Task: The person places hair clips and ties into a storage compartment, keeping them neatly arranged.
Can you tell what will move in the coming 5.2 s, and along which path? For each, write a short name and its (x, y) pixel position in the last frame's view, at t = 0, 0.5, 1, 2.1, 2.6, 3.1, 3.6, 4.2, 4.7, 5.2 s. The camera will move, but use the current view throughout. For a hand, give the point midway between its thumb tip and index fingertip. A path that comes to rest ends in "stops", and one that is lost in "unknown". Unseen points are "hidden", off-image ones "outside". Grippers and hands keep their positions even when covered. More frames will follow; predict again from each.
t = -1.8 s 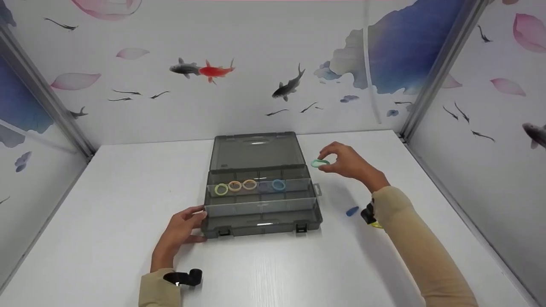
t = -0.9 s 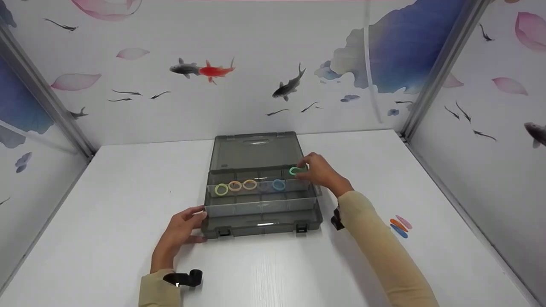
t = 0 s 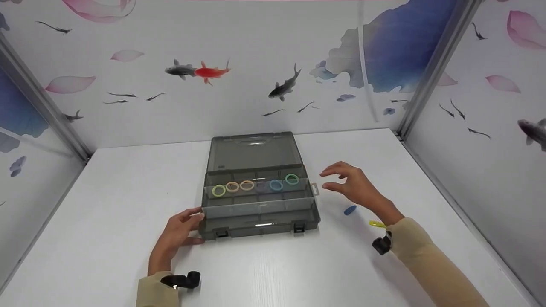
blue hair clip: (350, 210) (350, 210) (349, 211) (347, 210) (334, 182) (303, 168) (268, 174) (231, 178) (215, 196) (216, 203)
right hand: (325, 183) (343, 196) (351, 206) (352, 211) (339, 185) (309, 171) (274, 175) (239, 182) (225, 196) (227, 202)

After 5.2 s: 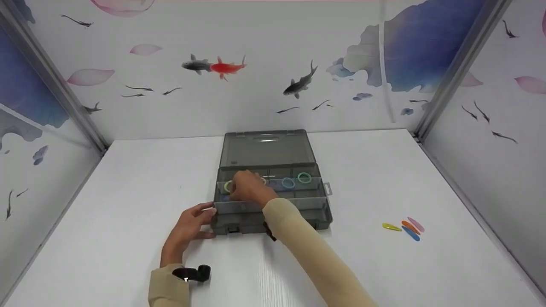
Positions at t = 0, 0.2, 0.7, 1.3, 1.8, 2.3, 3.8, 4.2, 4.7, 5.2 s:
yellow hair clip: (392, 227) (392, 227) (392, 227) (392, 227) (392, 227) (392, 227) (391, 227) (390, 225) (379, 208) (354, 183)
right hand: (239, 198) (238, 198) (232, 194) (259, 184) (302, 190) (345, 197) (394, 229) (393, 225) (384, 211) (358, 185)

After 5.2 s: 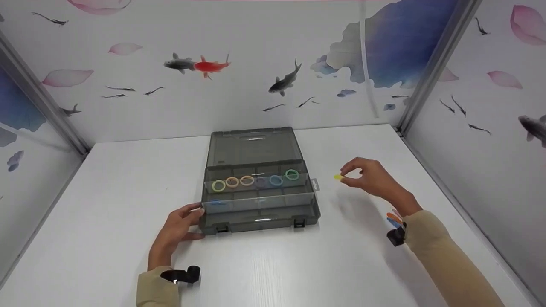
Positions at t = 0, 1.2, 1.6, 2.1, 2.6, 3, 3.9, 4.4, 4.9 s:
yellow hair clip: (340, 177) (240, 175) (236, 191) (234, 200) stops
right hand: (344, 179) (249, 178) (243, 193) (240, 197) (255, 191) (284, 193) (354, 201) (391, 206) (404, 211)

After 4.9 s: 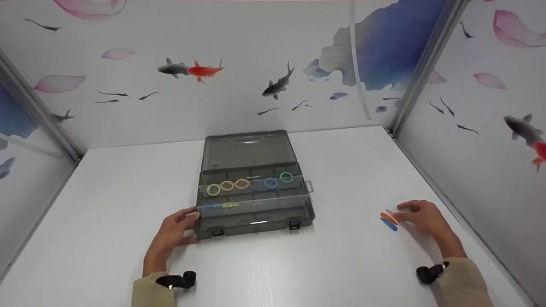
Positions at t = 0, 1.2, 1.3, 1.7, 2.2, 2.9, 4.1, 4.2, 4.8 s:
pink hair clip: (392, 213) (390, 212) (386, 207) (364, 182) (320, 164) (257, 179) (249, 202) stops
right hand: (397, 211) (394, 212) (392, 208) (369, 186) (323, 168) (265, 181) (251, 200) (250, 197) (275, 185)

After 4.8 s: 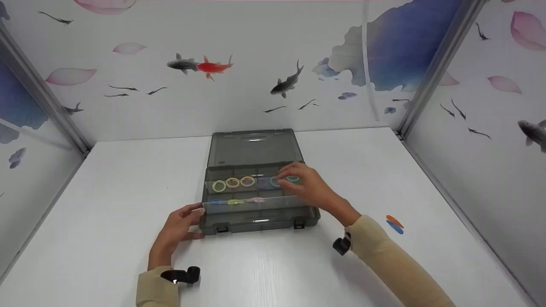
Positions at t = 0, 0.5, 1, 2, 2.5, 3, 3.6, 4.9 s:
orange hair clip: (395, 221) (395, 221) (394, 220) (393, 219) (393, 216) (383, 208) (342, 181) (269, 186)
right hand: (282, 184) (322, 199) (354, 204) (394, 217) (396, 220) (386, 210) (347, 185) (274, 187)

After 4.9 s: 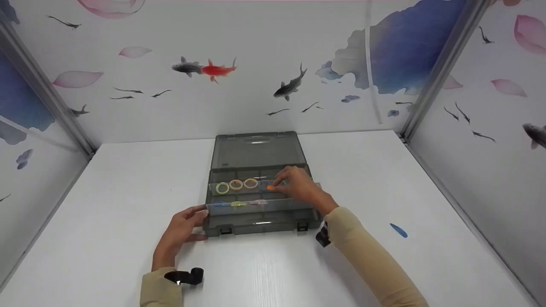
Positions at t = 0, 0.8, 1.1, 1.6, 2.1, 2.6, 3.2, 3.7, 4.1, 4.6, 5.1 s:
orange hair clip: (272, 188) (273, 197) (273, 202) stops
blue hair clip: (398, 230) (398, 230) (398, 230) (398, 230) (398, 230) (398, 230) (398, 230) (396, 228) (394, 227) (369, 207) (318, 181)
right hand: (277, 189) (277, 198) (278, 196) (304, 194) (341, 215) (374, 216) (399, 226) (402, 232) (400, 232) (375, 211) (326, 185)

